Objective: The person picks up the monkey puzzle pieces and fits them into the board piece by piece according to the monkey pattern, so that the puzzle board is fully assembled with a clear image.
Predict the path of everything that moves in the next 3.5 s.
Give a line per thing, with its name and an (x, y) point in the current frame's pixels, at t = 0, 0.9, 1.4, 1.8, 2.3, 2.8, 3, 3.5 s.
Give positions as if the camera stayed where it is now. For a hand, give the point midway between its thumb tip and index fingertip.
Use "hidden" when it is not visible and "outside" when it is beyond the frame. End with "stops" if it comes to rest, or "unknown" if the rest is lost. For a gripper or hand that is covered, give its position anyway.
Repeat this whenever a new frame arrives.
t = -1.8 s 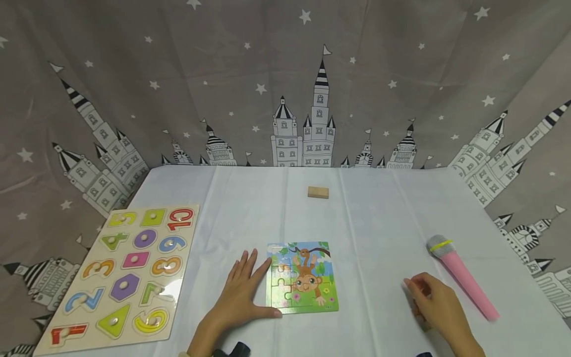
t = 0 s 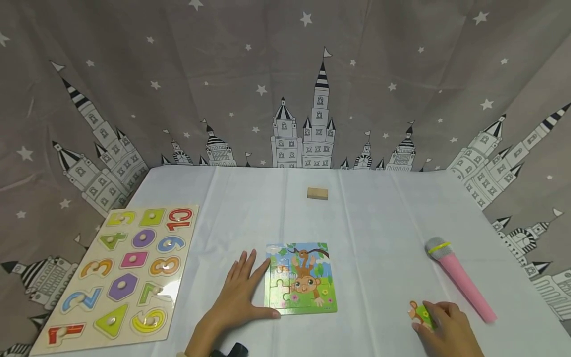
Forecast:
green monkey jigsaw piece: (420, 315) (422, 321) (416, 323) (392, 311) (343, 297) (323, 295) (324, 295) hidden
right hand: (407, 313) (400, 314) (402, 317) (380, 308) (332, 295) (311, 293) (310, 292) unknown

